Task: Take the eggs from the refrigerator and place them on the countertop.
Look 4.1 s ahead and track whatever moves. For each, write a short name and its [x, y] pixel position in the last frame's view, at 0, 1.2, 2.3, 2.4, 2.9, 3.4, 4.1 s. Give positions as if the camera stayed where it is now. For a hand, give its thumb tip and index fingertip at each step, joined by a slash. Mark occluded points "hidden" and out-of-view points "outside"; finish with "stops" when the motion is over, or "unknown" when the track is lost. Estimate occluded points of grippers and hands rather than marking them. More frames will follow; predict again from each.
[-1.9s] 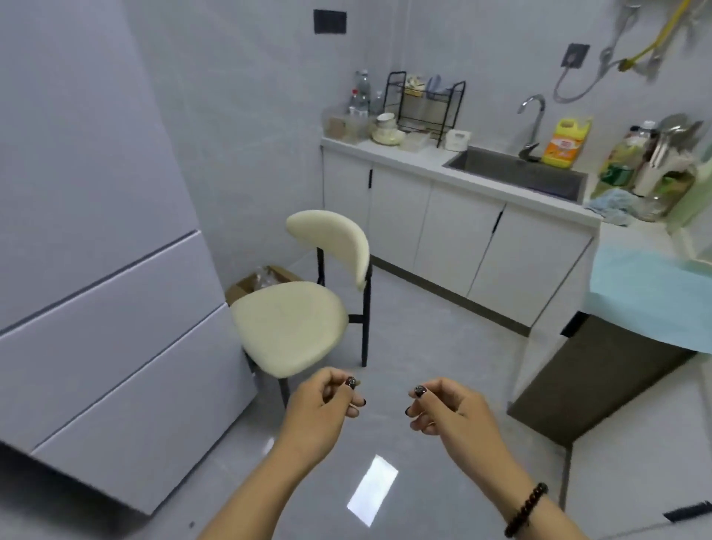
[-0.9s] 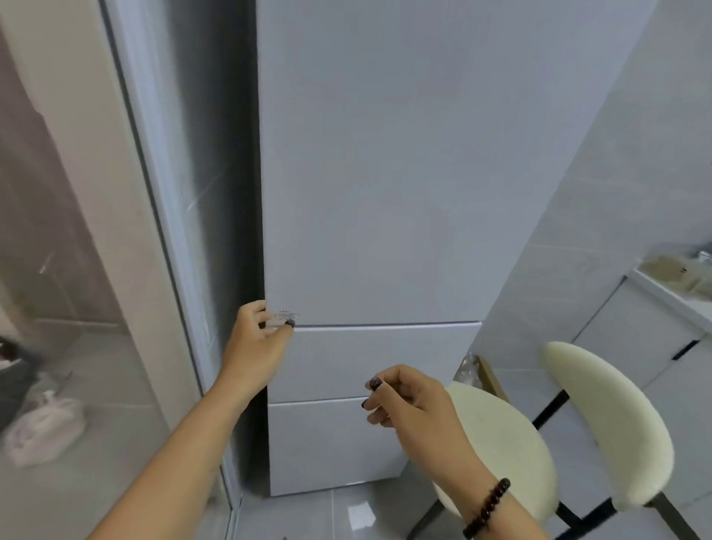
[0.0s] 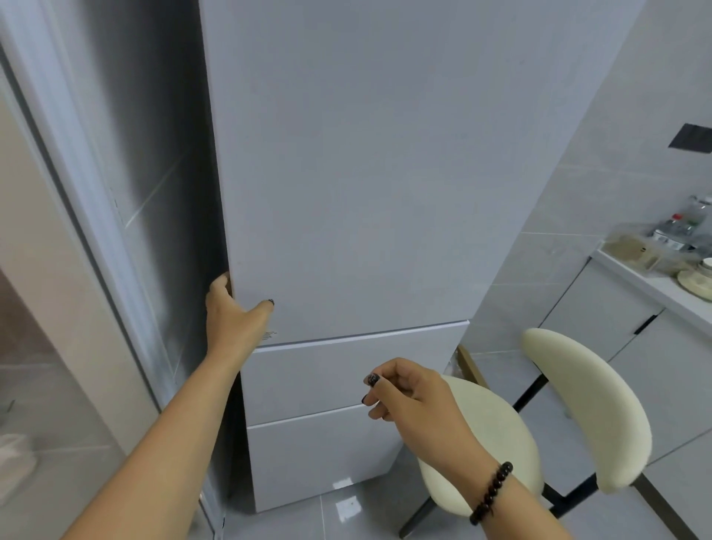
white upper refrigerator door: [384, 128] [638, 176] outside outside outside outside outside
left hand: [271, 300]/[235, 273] [349, 495]/[368, 471] [649, 374]/[690, 379] [634, 343]/[668, 327] [677, 348]/[683, 258] [672, 334]/[682, 280] outside
right hand: [378, 381]/[365, 387] outside outside outside outside outside outside

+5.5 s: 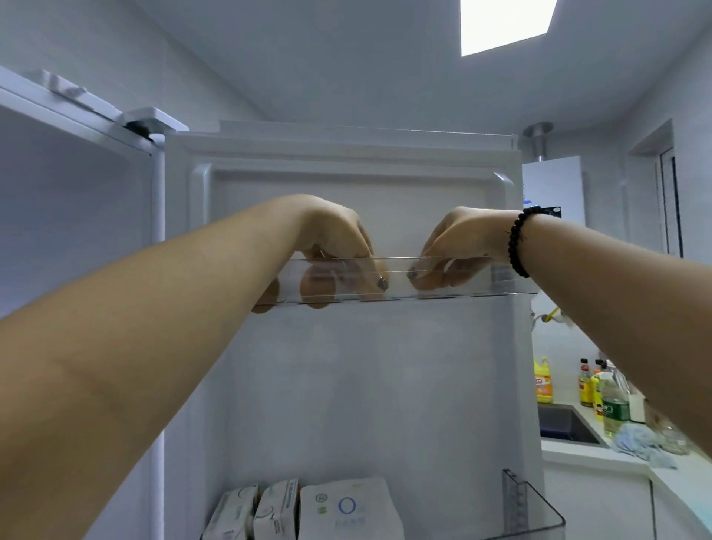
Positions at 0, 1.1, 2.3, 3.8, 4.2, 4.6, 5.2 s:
brown egg: [370, 279] outside hidden hidden hidden hidden hidden
brown egg: [427, 275] outside hidden hidden hidden hidden hidden
left hand: [382, 297]/[373, 286] outside unknown
right hand: [412, 279]/[422, 279] outside unknown

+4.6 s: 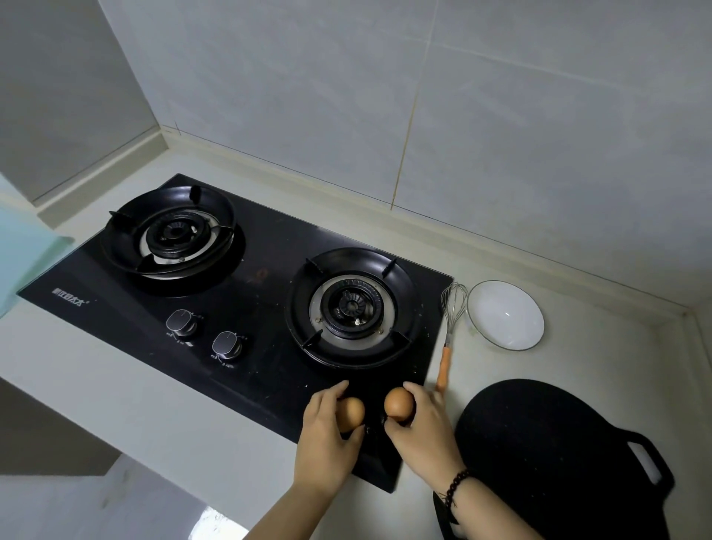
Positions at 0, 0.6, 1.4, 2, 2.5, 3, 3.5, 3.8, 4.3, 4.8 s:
brown egg: [349, 413] [359, 419] [359, 419] [359, 419] [359, 419] [376, 447] [421, 454] [423, 454] [422, 462] [422, 462]
brown egg: [399, 404] [401, 409] [418, 435] [432, 443] [444, 449] [447, 445] [454, 434] [455, 433] [453, 456] [449, 499]
left hand: [362, 431]/[350, 382] [351, 458]/[328, 408] [334, 507]/[324, 493] outside outside [385, 469]/[365, 427] [433, 468]/[417, 431] [429, 467]/[414, 427] [402, 487]/[382, 449] outside
right hand: [385, 416]/[401, 378] [394, 443]/[411, 394] [409, 497]/[408, 437] [412, 469]/[426, 413] [431, 468]/[439, 420] [437, 463]/[435, 423] [452, 443]/[444, 411] [457, 435]/[459, 394] [438, 464]/[440, 416] outside/[289, 520]

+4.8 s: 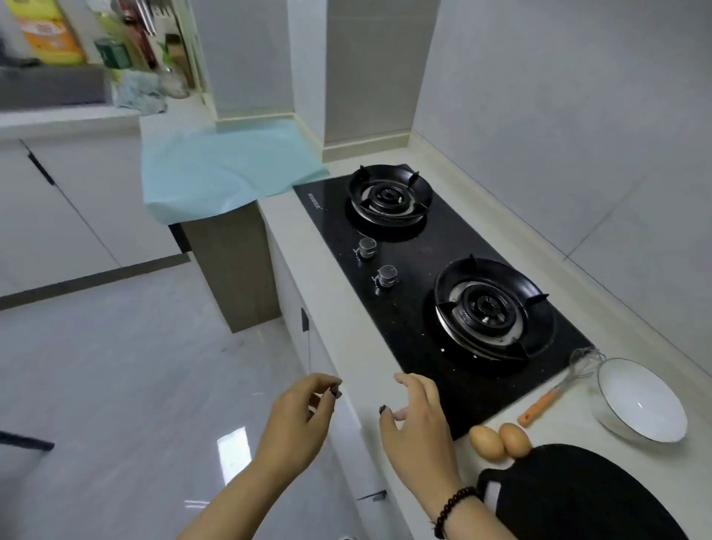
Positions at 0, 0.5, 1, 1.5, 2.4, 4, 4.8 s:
left hand: [331, 390]/[345, 384] outside unknown
right hand: [385, 406]/[392, 374] [4, 511]/[8, 454] unknown

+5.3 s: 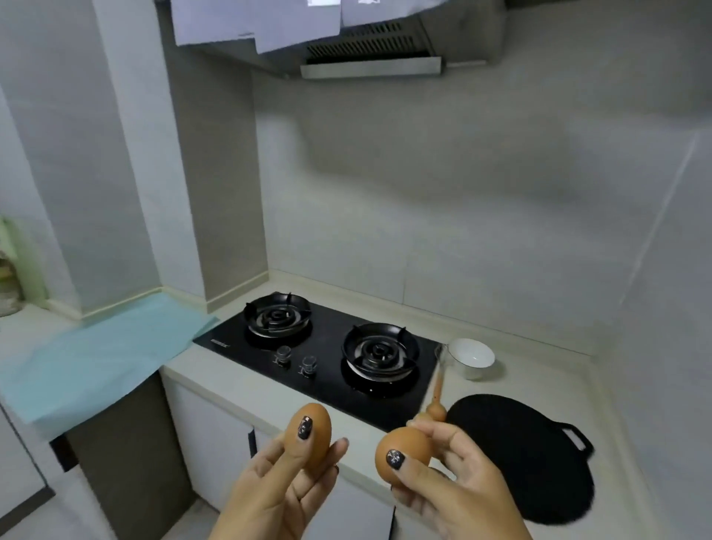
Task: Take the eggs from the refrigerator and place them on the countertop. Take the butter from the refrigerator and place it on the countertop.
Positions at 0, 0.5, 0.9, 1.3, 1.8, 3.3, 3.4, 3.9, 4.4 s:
brown egg: [308, 435] [387, 366] [435, 367] [453, 372] [457, 382] hidden hidden hidden hidden
brown egg: [403, 454] [456, 403] [487, 381] [494, 373] [506, 381] [501, 359] [501, 359] hidden hidden
left hand: [332, 450]/[329, 423] [403, 362]/[396, 366] [449, 369]/[439, 365] [462, 379]/[456, 368] [462, 387]/[459, 376] [381, 356]/[380, 342] [361, 360]/[358, 346] outside/[116, 528] unknown
right hand: [385, 479]/[397, 442] [446, 409]/[453, 390] [479, 377]/[487, 373] [485, 376]/[493, 370] [501, 384]/[503, 379] [427, 335]/[423, 327] [406, 338]/[402, 330] [228, 451]/[216, 442] unknown

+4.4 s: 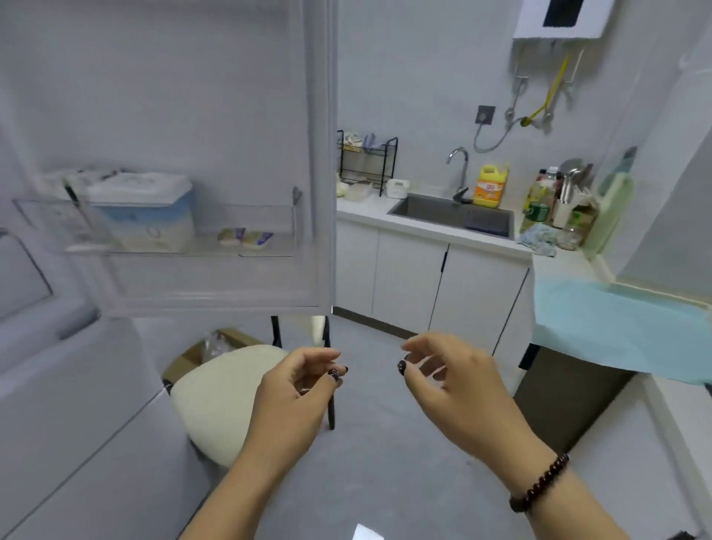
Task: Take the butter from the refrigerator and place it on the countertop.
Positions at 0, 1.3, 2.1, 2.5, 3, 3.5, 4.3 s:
white upper refrigerator door: [184, 122] [184, 122] [184, 122] [184, 122] [184, 122] [184, 122] [166, 126]
small blue and gold butter pack: [231, 237] [231, 237] [240, 231] [241, 218] [259, 177] [268, 176] [121, 202]
small blue and gold butter pack: [257, 239] [257, 239] [258, 231] [257, 217] [282, 148] [328, 162] [260, 194]
left hand: [332, 376]/[340, 358] [222, 197]/[230, 178] [233, 244]/[236, 222] [234, 230]/[233, 216] [265, 193]/[259, 179] [286, 194]/[263, 176] [166, 221]/[125, 204]
right hand: [404, 362]/[398, 347] [241, 188]/[248, 180] [250, 243]/[271, 214] [259, 232]/[271, 209] [274, 161]/[280, 141] [320, 178]/[331, 150] [252, 228]/[258, 175]

